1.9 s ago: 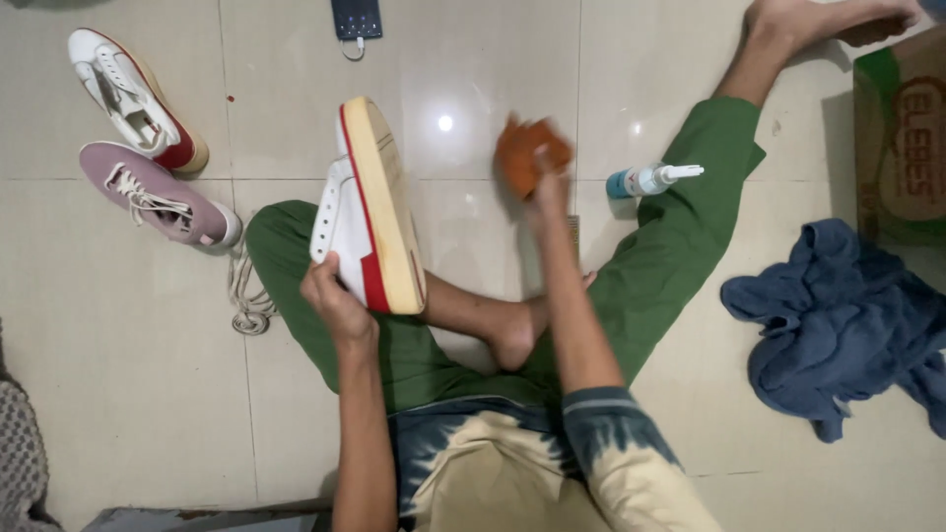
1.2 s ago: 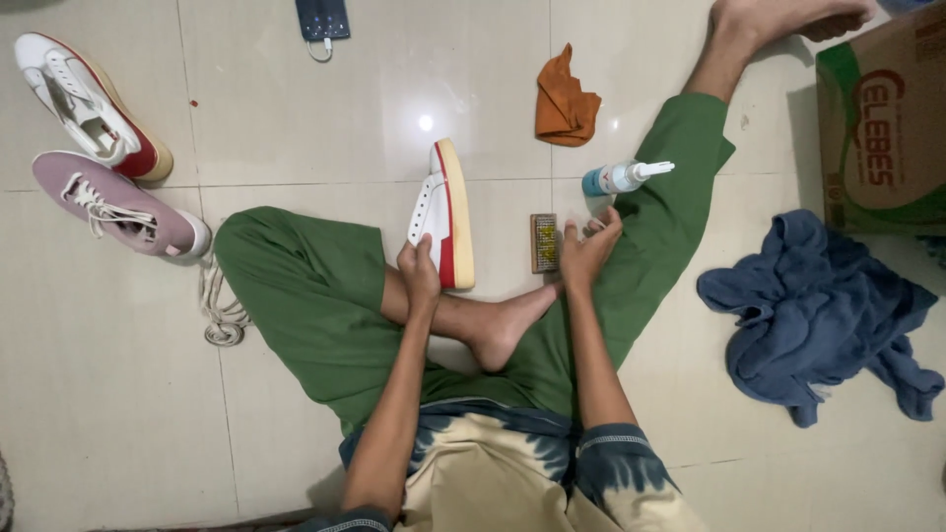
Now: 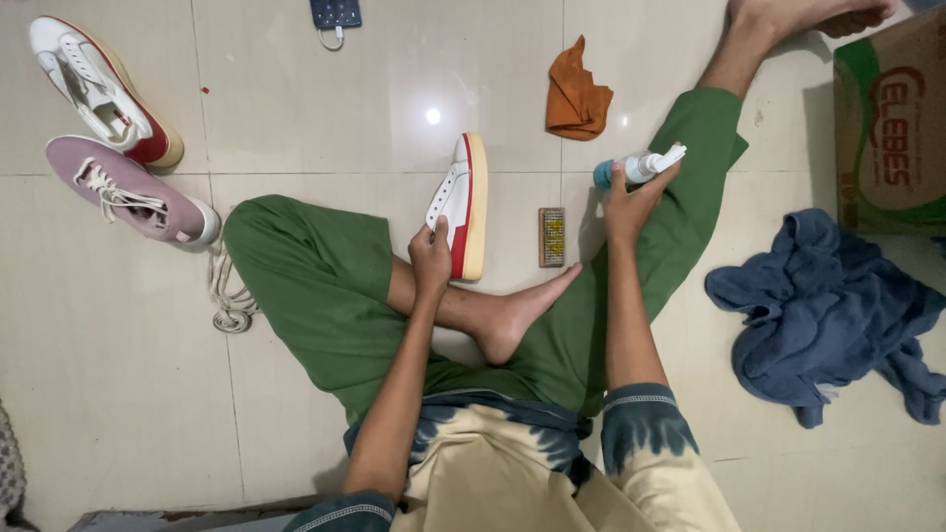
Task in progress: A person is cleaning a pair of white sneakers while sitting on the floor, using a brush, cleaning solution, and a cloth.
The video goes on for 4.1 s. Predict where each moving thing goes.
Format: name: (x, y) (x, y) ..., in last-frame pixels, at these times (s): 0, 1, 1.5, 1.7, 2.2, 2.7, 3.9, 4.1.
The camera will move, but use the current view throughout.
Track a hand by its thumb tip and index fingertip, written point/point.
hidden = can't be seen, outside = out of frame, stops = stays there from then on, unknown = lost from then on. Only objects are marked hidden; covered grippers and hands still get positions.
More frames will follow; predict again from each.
white sneaker with red trim: (460, 207) (459, 207) (458, 206) (458, 206) (457, 206) (459, 207) (483, 223) (486, 223)
spray bottle of blue cleaner: (633, 168) (513, 253) (513, 250) (513, 250) (514, 269) (602, 187) (617, 183) (617, 183)
wooden shoe brush: (551, 236) (551, 236) (551, 236) (551, 236) (551, 236) (551, 236) (568, 234) (551, 206)
left hand: (443, 219)/(453, 226) (442, 217)/(455, 230) (441, 218)/(454, 234) (442, 217)/(455, 234) (442, 215)/(454, 228) (441, 218)/(453, 231) (463, 228)/(468, 241) (469, 232)/(475, 245)
right hand: (615, 161)/(684, 143) (490, 239)/(495, 196) (493, 236)/(498, 197) (492, 237)/(497, 198) (494, 257)/(499, 219) (578, 180)/(646, 153) (554, 231)/(599, 216) (533, 209)/(565, 184)

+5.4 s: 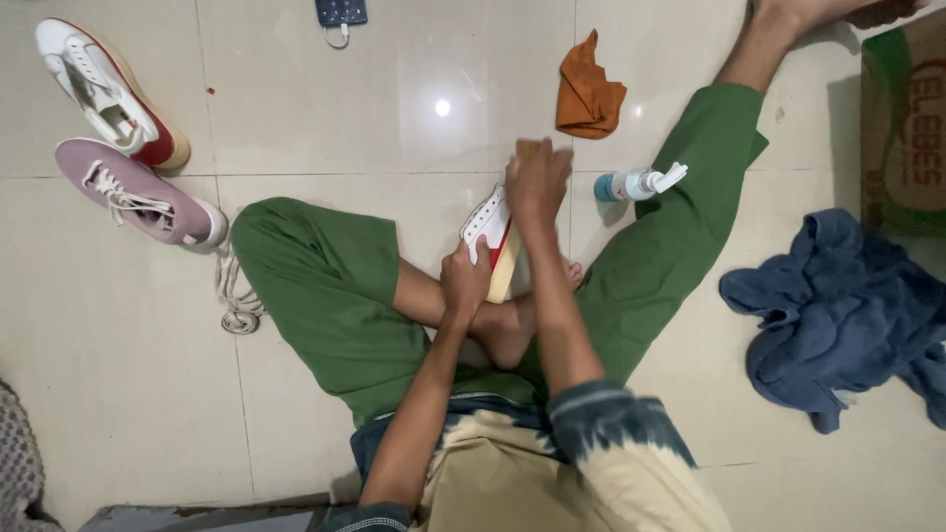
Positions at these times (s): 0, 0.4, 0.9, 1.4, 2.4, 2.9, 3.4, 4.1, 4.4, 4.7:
white sneaker with red trim: (491, 233) (491, 233) (492, 223) (463, 212) (455, 208) (457, 209) (454, 210) (469, 228) stops
wooden shoe brush: (532, 154) (531, 159) (534, 210) (529, 211) (496, 224) (516, 215) (508, 222) (505, 279) (549, 267) (517, 283)
left hand: (481, 238)/(478, 252) (483, 238)/(480, 254) (470, 224)/(464, 235) (439, 191)/(427, 199) (440, 190)/(428, 201) (439, 189)/(428, 200) (431, 199)/(412, 200) (456, 216)/(414, 201) stops
right hand: (516, 162)/(546, 145) (517, 163)/(545, 146) (521, 219)/(548, 191) (528, 228)/(517, 191) (451, 240)/(450, 224) (471, 221)/(473, 208) (480, 213)/(500, 181) (476, 268)/(497, 221) (520, 245)/(551, 215) (483, 270)/(504, 231)

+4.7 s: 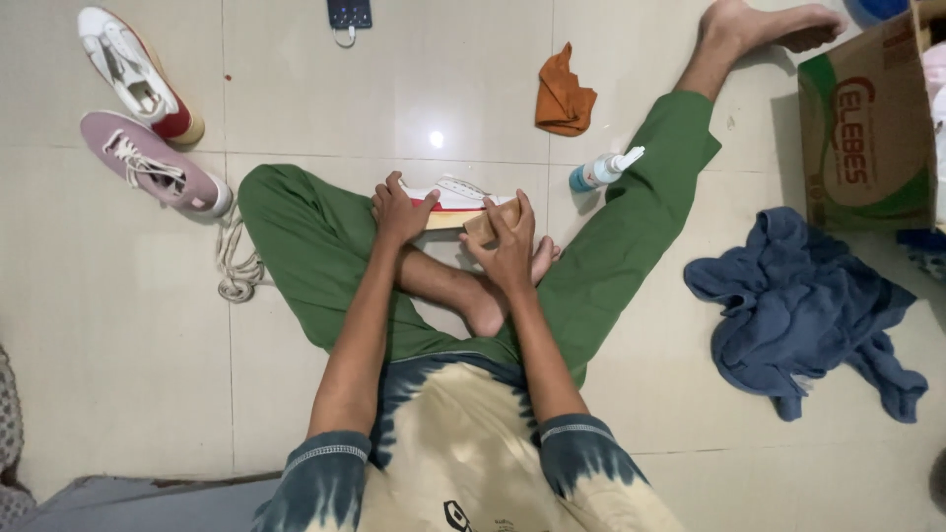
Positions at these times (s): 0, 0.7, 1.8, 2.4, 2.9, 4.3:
wooden shoe brush: (491, 223) (510, 218) (524, 211) (528, 209) (515, 212) (495, 216)
right hand: (465, 237)/(484, 199) (486, 224)/(508, 193) (502, 211)/(525, 184) (511, 204)/(534, 184) (489, 214)/(515, 186) (466, 218)/(489, 192)

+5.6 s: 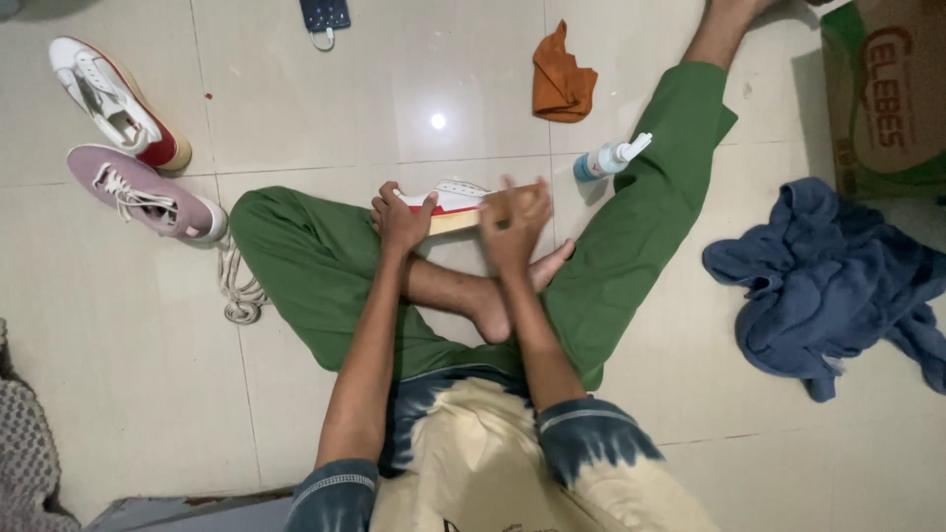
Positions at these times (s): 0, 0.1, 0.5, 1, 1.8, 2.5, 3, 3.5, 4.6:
wooden shoe brush: (513, 205) (464, 227) (522, 202) (527, 199) (475, 229) (523, 201) (527, 194) (522, 202) (525, 206)
right hand: (482, 208)/(504, 176) (436, 236)/(452, 199) (497, 196)/(520, 177) (505, 197)/(525, 177) (449, 238)/(462, 205) (503, 199)/(521, 180) (508, 194)/(527, 178) (504, 200)/(522, 182) (499, 204)/(520, 181)

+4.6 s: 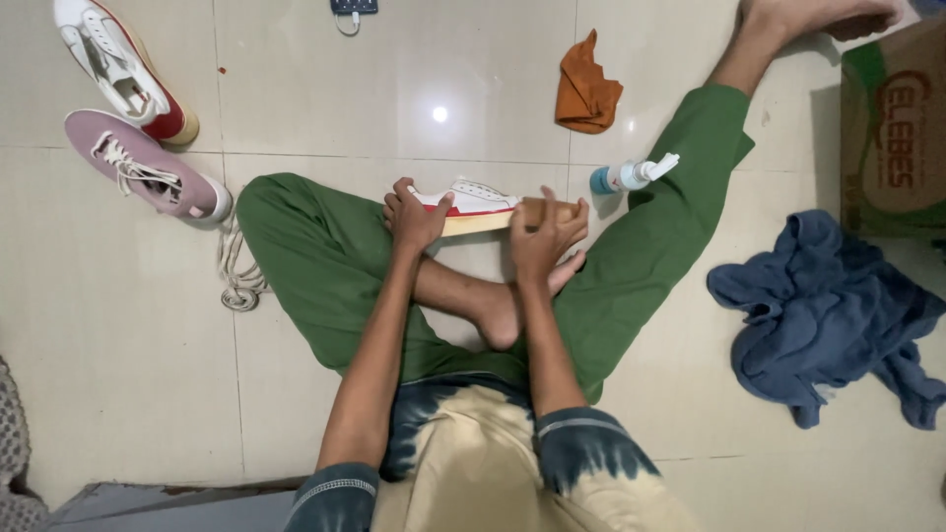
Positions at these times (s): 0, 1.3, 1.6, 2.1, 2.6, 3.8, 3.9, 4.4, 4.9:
white sneaker with red trim: (473, 207) (475, 222) (468, 208) (458, 207) (456, 209) (462, 204) (462, 201) (454, 207) (448, 211)
wooden shoe brush: (544, 214) (556, 209) (569, 216) (502, 176) (497, 181) (422, 280) (429, 274) (465, 241) (475, 211)
left hand: (452, 196)/(410, 182) (455, 218)/(437, 223) (444, 220)/(434, 228) (441, 213)/(432, 223) (438, 210)/(432, 224) (431, 209)/(426, 228) stops
right hand: (518, 210)/(542, 189) (529, 208)/(551, 184) (606, 215)/(581, 187) (480, 189)/(489, 153) (475, 193)/(485, 153) (402, 298)/(405, 259) (412, 293)/(417, 252) (441, 255)/(445, 212) (453, 221)/(458, 179)

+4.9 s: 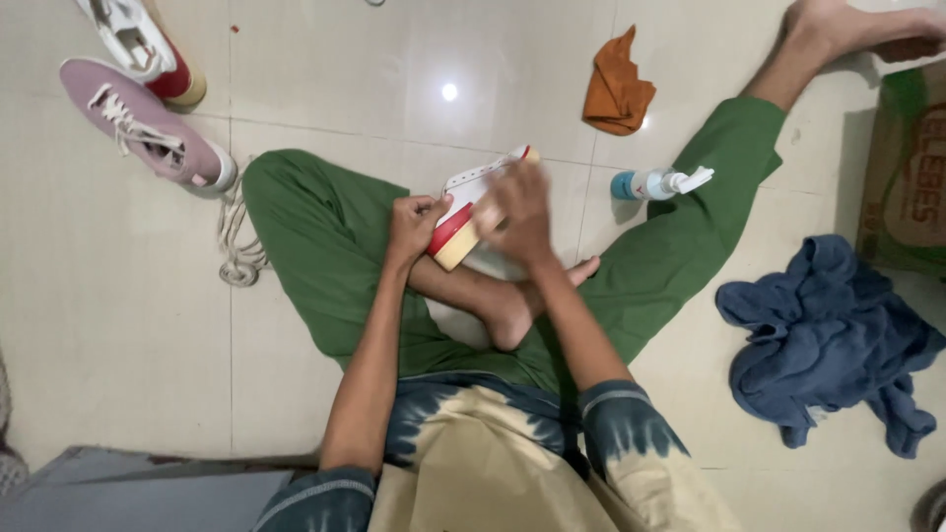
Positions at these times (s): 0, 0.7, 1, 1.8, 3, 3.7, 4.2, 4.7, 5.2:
white sneaker with red trim: (467, 204) (478, 195) (499, 181) (491, 182) (487, 179) (487, 175) (496, 178) (496, 177) (489, 176)
wooden shoe brush: (498, 210) (484, 210) (507, 230) (523, 189) (524, 183) (522, 184) (516, 239) (521, 232) (525, 190)
left hand: (449, 200)/(443, 222) (450, 198)/(444, 223) (475, 208)/(470, 232) (483, 201)/(489, 220) (482, 200)/(489, 216) (480, 197)/(494, 206) stops
right hand: (474, 218)/(484, 175) (435, 231)/(454, 208) (485, 241)/(514, 195) (502, 178)/(524, 144) (499, 175)/(515, 143) (500, 180)/(514, 148) (495, 238)/(508, 212) (501, 230)/(513, 200) (504, 186)/(519, 153)

